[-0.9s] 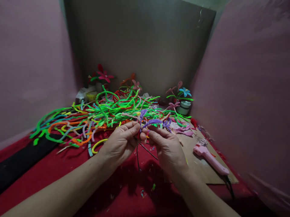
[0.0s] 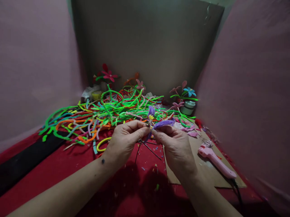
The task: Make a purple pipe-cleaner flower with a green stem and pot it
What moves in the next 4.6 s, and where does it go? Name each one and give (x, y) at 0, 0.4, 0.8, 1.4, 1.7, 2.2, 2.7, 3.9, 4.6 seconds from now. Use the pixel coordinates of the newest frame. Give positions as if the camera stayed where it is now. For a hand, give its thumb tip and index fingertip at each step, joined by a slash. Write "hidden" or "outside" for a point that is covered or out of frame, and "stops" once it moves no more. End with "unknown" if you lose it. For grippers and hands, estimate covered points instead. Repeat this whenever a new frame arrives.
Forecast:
purple pipe-cleaner flower on wire stem: (153, 122) (153, 123) (153, 124) (154, 127) (154, 127) (154, 127) (154, 127) (159, 132) (160, 135)
left hand: (150, 128)/(150, 132) (152, 131)/(150, 135) (153, 134)/(151, 136) (155, 137)/(152, 141) (155, 139)/(153, 142) (155, 139)/(152, 143) (155, 140)/(151, 143) (157, 145)/(155, 147) (158, 149)/(153, 148)
right hand: (152, 130)/(154, 129) (153, 130)/(154, 130) (153, 132)/(153, 130) (154, 135)/(157, 132) (154, 136)/(158, 133) (155, 135)/(158, 134) (152, 135)/(153, 135) (155, 141)/(158, 142) (157, 146)/(153, 134)

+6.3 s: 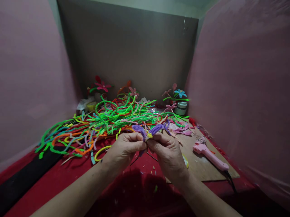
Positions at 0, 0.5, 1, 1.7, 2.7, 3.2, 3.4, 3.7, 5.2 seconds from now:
purple pipe-cleaner flower on wire stem: (148, 134) (148, 132) (147, 132) (145, 128) (136, 124) (139, 124) (145, 130) stops
purple pipe-cleaner petal: (166, 125) hidden hidden hidden (167, 121) (161, 122) (163, 127) (155, 128) (158, 133)
left hand: (149, 145)/(147, 145) (149, 142)/(148, 147) (149, 143)/(149, 145) (145, 137)/(144, 141) (140, 129)/(135, 133) (143, 133)/(143, 132) (148, 137)/(149, 136) (148, 138)/(146, 139) (143, 140)/(141, 134)
right hand: (147, 142)/(148, 143) (158, 133)/(154, 137) (156, 128)/(155, 134) (164, 124)/(156, 128) (170, 124)/(170, 124) (159, 131)/(163, 130) (154, 138)/(158, 137) (152, 139)/(154, 136) (186, 148)/(185, 137)

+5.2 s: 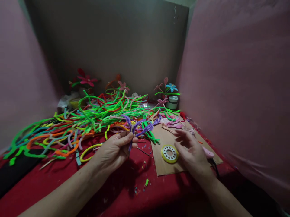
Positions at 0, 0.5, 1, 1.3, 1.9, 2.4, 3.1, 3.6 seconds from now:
purple pipe-cleaner flower on wire stem: (133, 126) (128, 123) (123, 120) (113, 114) (115, 115) stops
purple pipe-cleaner petal: (148, 128) (144, 124) (139, 120) (128, 112) stops
pink hot glue gun: (208, 154) (194, 142) (182, 113) (154, 113) (149, 120) (151, 120) (151, 120) hidden
right hand: (176, 141)/(175, 131) (197, 146)/(195, 135) (180, 128)/(175, 124) (153, 123)/(149, 126) (150, 130)/(149, 135) (149, 129)/(147, 133) (148, 130)/(146, 126) unknown

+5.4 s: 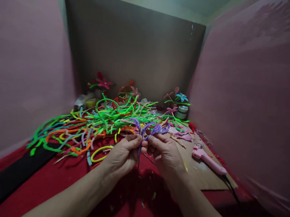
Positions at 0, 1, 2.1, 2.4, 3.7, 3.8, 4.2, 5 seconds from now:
purple pipe-cleaner flower on wire stem: (142, 128) (146, 129) (146, 133) (147, 135) (136, 121) (136, 121) (137, 122) (138, 123)
left hand: (142, 139)/(140, 134) (146, 138)/(145, 141) (148, 146)/(142, 147) (150, 155)/(146, 150) (141, 133)/(135, 133) (141, 132)/(134, 133) (142, 132)/(138, 134) (142, 132)/(138, 135)
right hand: (147, 136)/(146, 138) (148, 140)/(142, 143) (146, 146)/(145, 145) (147, 150)/(147, 145) (174, 116)/(171, 117) unknown

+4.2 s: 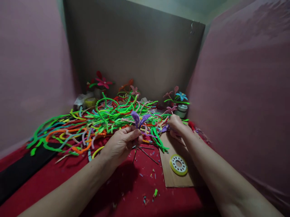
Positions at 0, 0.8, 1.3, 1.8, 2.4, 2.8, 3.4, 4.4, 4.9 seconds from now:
purple pipe-cleaner flower on wire stem: (139, 121) (139, 122) (138, 121) (146, 128) (150, 132) (149, 132) (149, 135) (143, 130) (140, 127)
purple pipe-cleaner petal: (164, 128) (164, 130) (165, 130) (169, 128) (166, 134) (171, 136) (178, 138) (163, 134) (156, 129)
pink hot glue gun: (206, 155) (206, 155) (206, 155) (206, 155) (206, 155) (206, 155) (206, 155) (204, 151) (184, 153)
left hand: (144, 130)/(139, 133) (143, 130)/(139, 134) (141, 129)/(137, 135) (150, 138)/(150, 138) (153, 142)/(151, 144) (153, 143)/(151, 143) (151, 144)/(150, 145) (144, 141)/(145, 140) (142, 136)/(142, 135)
right hand: (165, 122)/(168, 121) (164, 127)/(165, 125) (166, 126)/(165, 126) (169, 128)/(171, 125) (163, 133)/(166, 131) (165, 136)/(168, 132) (169, 138)/(174, 135) (205, 155)/(202, 144) (181, 167)/(175, 157)

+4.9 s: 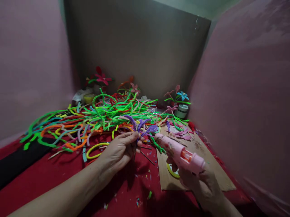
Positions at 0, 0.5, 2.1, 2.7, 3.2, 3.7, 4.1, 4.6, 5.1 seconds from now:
purple pipe-cleaner flower on wire stem: (137, 126) (123, 113) (126, 116) (127, 116) (127, 116) (126, 115) (128, 117) (133, 121) (137, 123)
purple pipe-cleaner petal: (151, 129) (137, 115) (139, 119) (139, 119) (139, 120) (139, 119) (141, 120) (149, 123) (157, 124)
pink hot glue gun: (181, 155) (153, 141) (154, 139) (153, 142) (151, 144) (175, 144) (201, 151) (205, 158) (205, 158)
left hand: (138, 136)/(138, 135) (126, 121)/(125, 122) (130, 124)/(129, 126) (130, 123)/(130, 126) (130, 124)/(130, 126) (129, 125)/(129, 124) (130, 126)/(131, 127) (135, 130)/(135, 131) (141, 134)/(140, 134)
right hand: (177, 170)/(172, 159) (151, 153)/(150, 148) (153, 149)/(150, 148) unknown

